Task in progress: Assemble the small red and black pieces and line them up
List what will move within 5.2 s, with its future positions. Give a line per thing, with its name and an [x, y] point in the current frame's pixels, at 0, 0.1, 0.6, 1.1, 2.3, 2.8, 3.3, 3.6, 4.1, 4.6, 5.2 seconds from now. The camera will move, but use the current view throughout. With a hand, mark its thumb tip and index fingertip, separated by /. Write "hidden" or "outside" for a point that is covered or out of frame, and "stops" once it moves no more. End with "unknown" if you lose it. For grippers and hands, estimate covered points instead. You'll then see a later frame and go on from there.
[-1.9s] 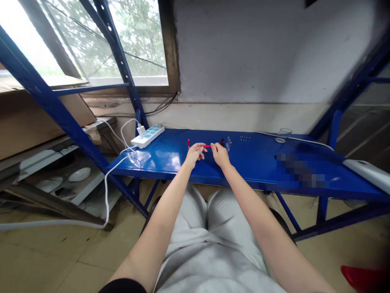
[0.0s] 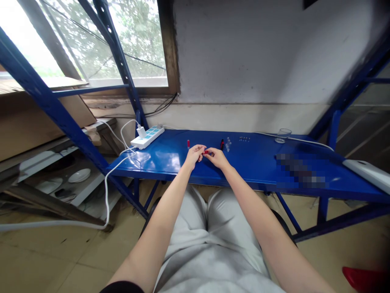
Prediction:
small red piece: [206, 152] [206, 150] [220, 149] stops
small red piece: [188, 142] [188, 142] [188, 142] [188, 142] [188, 142] [188, 142] [188, 142] [188, 142] [188, 142] [189, 143] [198, 144]
left hand: [205, 147]/[205, 148] [203, 146]/[203, 147] [202, 148]/[203, 149] [203, 149]/[204, 151] [203, 149]/[204, 151] [203, 149]/[204, 151] [190, 147]/[188, 144] [182, 148]/[180, 145] [180, 141]/[176, 140] [184, 139]/[183, 139] [195, 142]/[194, 142]
right hand: [204, 154]/[204, 154] [205, 153]/[205, 153] [218, 151]/[220, 153] [224, 152]/[226, 153] [227, 153]/[226, 153] [227, 152]/[230, 155] [227, 152]/[230, 153] [226, 152]/[229, 153] [236, 148]/[235, 148] [237, 148]/[235, 147] [210, 147]/[209, 146]

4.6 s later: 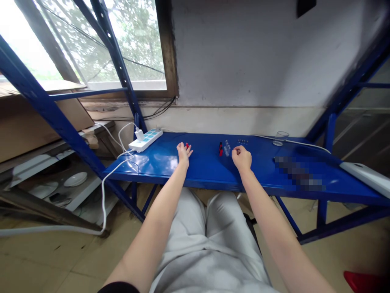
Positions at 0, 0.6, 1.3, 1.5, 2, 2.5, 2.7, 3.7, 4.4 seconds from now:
small red piece: [187, 146] [196, 147] [201, 150] [200, 150] [200, 149] [197, 149] [197, 148] [213, 151] [218, 156]
small clear plastic cap: hidden [199, 151] hidden hidden hidden [204, 152] [204, 153] [225, 154] [226, 156]
left hand: [182, 143]/[182, 142] [193, 146]/[192, 146] [199, 149]/[199, 146] [198, 148]/[197, 146] [197, 147]/[196, 146] [201, 150]/[201, 148] [200, 149]/[201, 148] [217, 154]/[214, 154] [224, 159]/[219, 159]
right hand: [235, 151]/[234, 151] [208, 151]/[207, 149] [205, 151]/[204, 156] [204, 152]/[204, 155] [205, 153]/[203, 150] [205, 154]/[202, 150] [205, 155]/[202, 152] [222, 158]/[222, 159] [225, 158]/[226, 159]

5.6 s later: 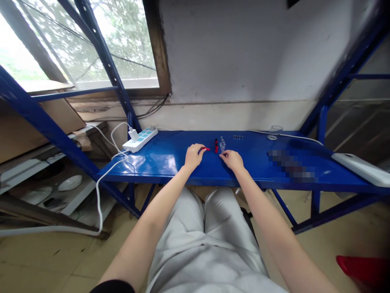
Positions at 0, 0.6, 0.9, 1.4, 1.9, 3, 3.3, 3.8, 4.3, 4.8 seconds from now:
small red piece: [207, 149] [202, 145] [203, 147] [198, 145] [197, 146] [195, 148] [194, 150] [197, 152] [201, 151] [198, 150]
small clear plastic cap: [221, 153] [207, 142] [206, 143] [204, 146] [203, 147] [203, 150] [203, 152] hidden hidden hidden
left hand: [206, 149]/[206, 148] [198, 146]/[199, 146] [199, 147]/[200, 147] [194, 146]/[195, 145] [194, 146]/[195, 145] [199, 149]/[199, 147] [199, 150]/[198, 150] [201, 154]/[200, 154] [199, 148]/[199, 150] [203, 150]/[201, 151]
right hand: [221, 155]/[222, 156] [208, 148]/[210, 148] [205, 153]/[206, 152] [207, 152]/[208, 152] [206, 153]/[207, 153] stops

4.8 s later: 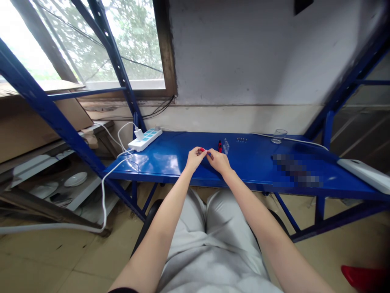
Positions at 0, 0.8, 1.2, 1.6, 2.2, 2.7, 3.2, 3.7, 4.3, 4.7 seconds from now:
small red piece: [202, 151] [189, 146] stops
left hand: [207, 151]/[205, 152] [190, 150]/[189, 149] [188, 150]/[186, 150] [188, 151]/[186, 151] [193, 150]/[190, 153] [217, 151]/[220, 145] [218, 153]/[223, 145] [218, 151]/[218, 151] [218, 151]/[218, 150] [215, 149]/[215, 149]
right hand: [208, 155]/[207, 154] [210, 154]/[207, 152] [210, 154]/[207, 153] [210, 154]/[207, 152] [222, 146]/[221, 146] [236, 150]/[236, 148] [229, 155]/[229, 154] [226, 154]/[228, 154] [225, 155]/[225, 157] [224, 155]/[224, 158]

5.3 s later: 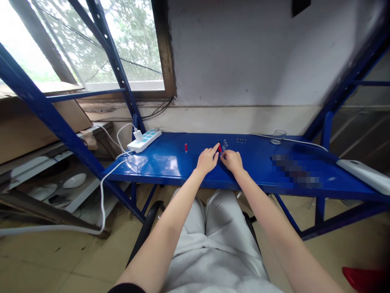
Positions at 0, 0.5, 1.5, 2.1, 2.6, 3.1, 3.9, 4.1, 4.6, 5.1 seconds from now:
small red piece: [220, 151] [220, 155] [219, 155] [187, 148] stops
left hand: [218, 154]/[219, 145] [218, 155]/[219, 153] [219, 155]/[220, 155] [191, 143]/[191, 144] [189, 143]/[190, 145] [189, 144]/[190, 145] [191, 144]/[190, 143] [195, 140]/[195, 139] [218, 156]/[221, 144] [213, 152]/[214, 151]

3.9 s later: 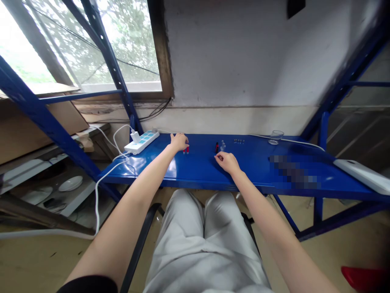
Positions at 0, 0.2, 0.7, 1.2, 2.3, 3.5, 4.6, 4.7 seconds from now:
small black piece: hidden [216, 150] hidden hidden [205, 152] [212, 150] stops
left hand: [188, 145]/[188, 144] [192, 141]/[193, 140] [216, 157]/[218, 145] [211, 153]/[212, 152] [206, 153]/[206, 152] [209, 154]/[212, 147] [212, 154]/[213, 151] [213, 154]/[213, 152]
right hand: [216, 156]/[216, 159] [219, 154]/[220, 157] [226, 154]/[224, 153] [222, 158]/[220, 156] [220, 157]/[217, 158] stops

